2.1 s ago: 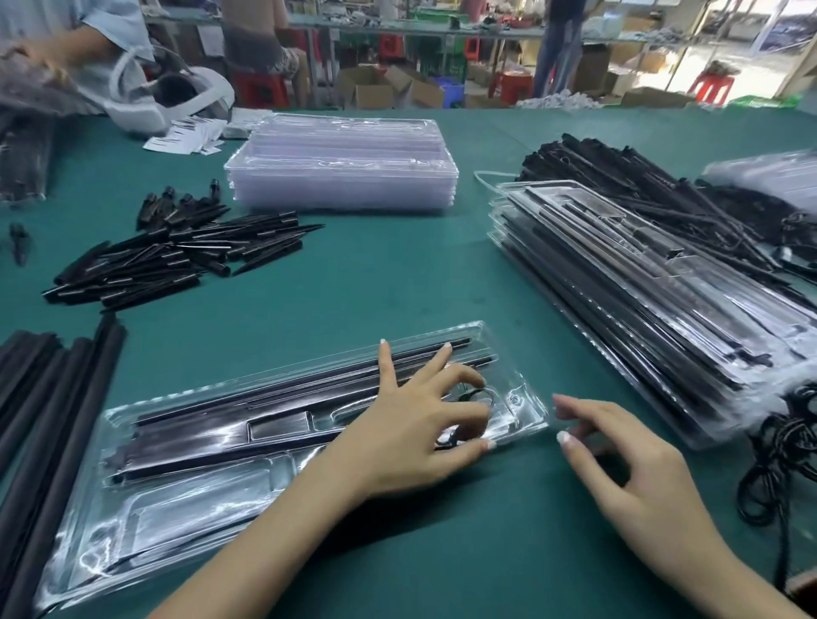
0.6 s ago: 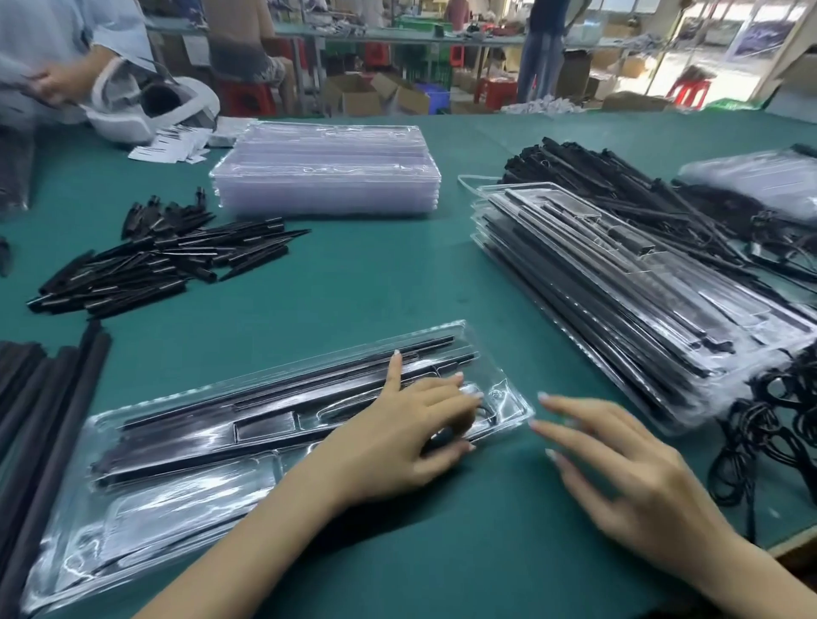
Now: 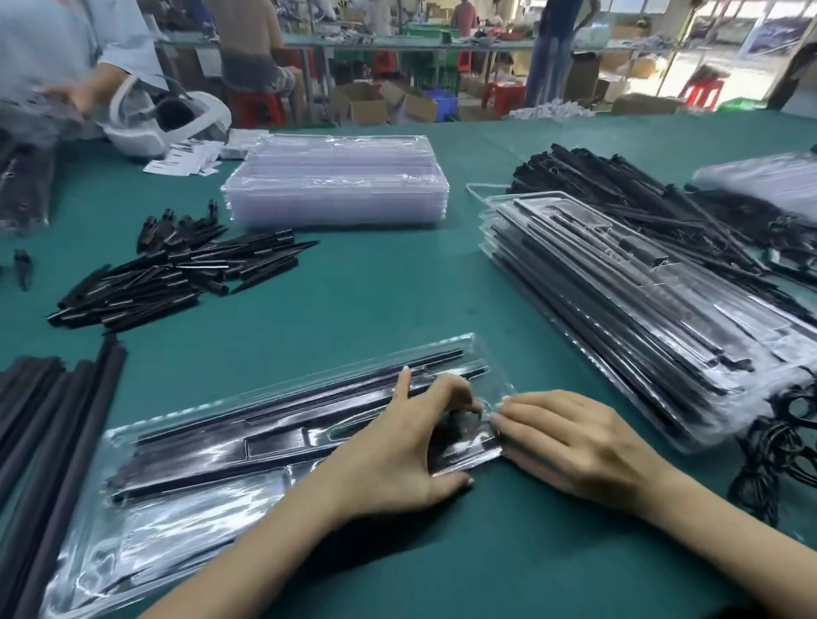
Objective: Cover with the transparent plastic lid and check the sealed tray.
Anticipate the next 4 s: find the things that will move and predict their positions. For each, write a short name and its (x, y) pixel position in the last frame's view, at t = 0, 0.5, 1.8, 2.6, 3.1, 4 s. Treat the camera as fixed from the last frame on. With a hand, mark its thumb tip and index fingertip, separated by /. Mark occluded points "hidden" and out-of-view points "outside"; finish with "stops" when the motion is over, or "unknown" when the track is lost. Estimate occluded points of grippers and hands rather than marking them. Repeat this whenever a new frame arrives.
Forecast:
clear lidded plastic tray with black rods and cable: (291, 459) (291, 449) (305, 461) (316, 455) (322, 395) (322, 408)
left hand: (475, 474)/(482, 401) (467, 464)/(480, 381) (421, 463)/(466, 411) (327, 527)/(307, 440) (339, 459)/(299, 378) (285, 425)/(282, 434)
right hand: (501, 434)/(498, 409) (495, 406)/(492, 400) (501, 418)/(516, 448) (506, 412)/(522, 439) (287, 420)/(289, 445) (352, 368)/(347, 382)

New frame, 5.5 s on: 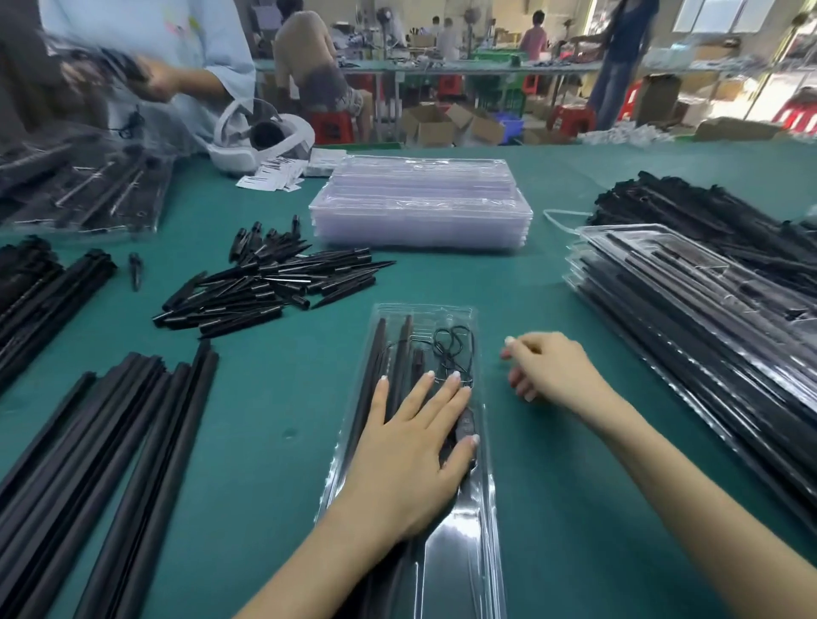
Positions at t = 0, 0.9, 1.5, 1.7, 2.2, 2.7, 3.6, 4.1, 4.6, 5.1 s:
clear lidded plastic tray with black rods and cable: (416, 453) (414, 433) (418, 428) (418, 434) (414, 460) (416, 459) (420, 459) (412, 483) (410, 482) (414, 490)
left hand: (470, 428)/(469, 372) (474, 426)/(471, 366) (475, 425)/(478, 368) (480, 427)/(496, 377) (483, 429)/(495, 383) (483, 429)/(495, 385) (483, 429)/(496, 385) (494, 468)/(497, 399) (528, 585)/(533, 495) (541, 570)/(538, 480)
right hand: (509, 338)/(504, 367) (443, 326)/(455, 321) (486, 280)/(483, 295) (522, 385)/(540, 454) outside outside outside outside outside outside

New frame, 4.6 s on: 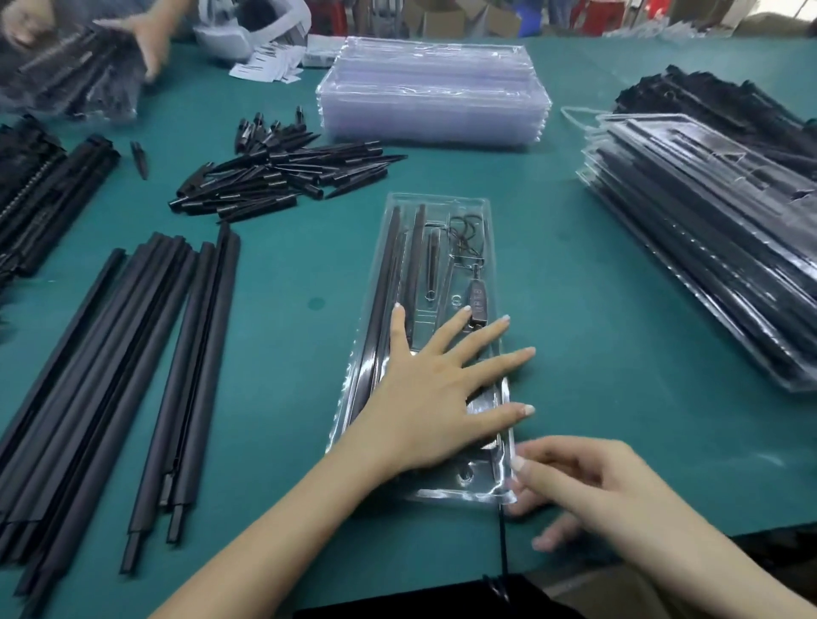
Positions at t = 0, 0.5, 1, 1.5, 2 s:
clear lidded plastic tray with black rods and cable: (430, 329) (436, 328) (447, 329) (719, 216) outside
left hand: (528, 403)/(536, 343) (542, 385)/(543, 327) (399, 290)/(366, 261) (681, 268)/(651, 244) outside/(687, 178)
right hand: (506, 468)/(502, 470) (455, 469)/(495, 513) (474, 465)/(524, 504) outside outside

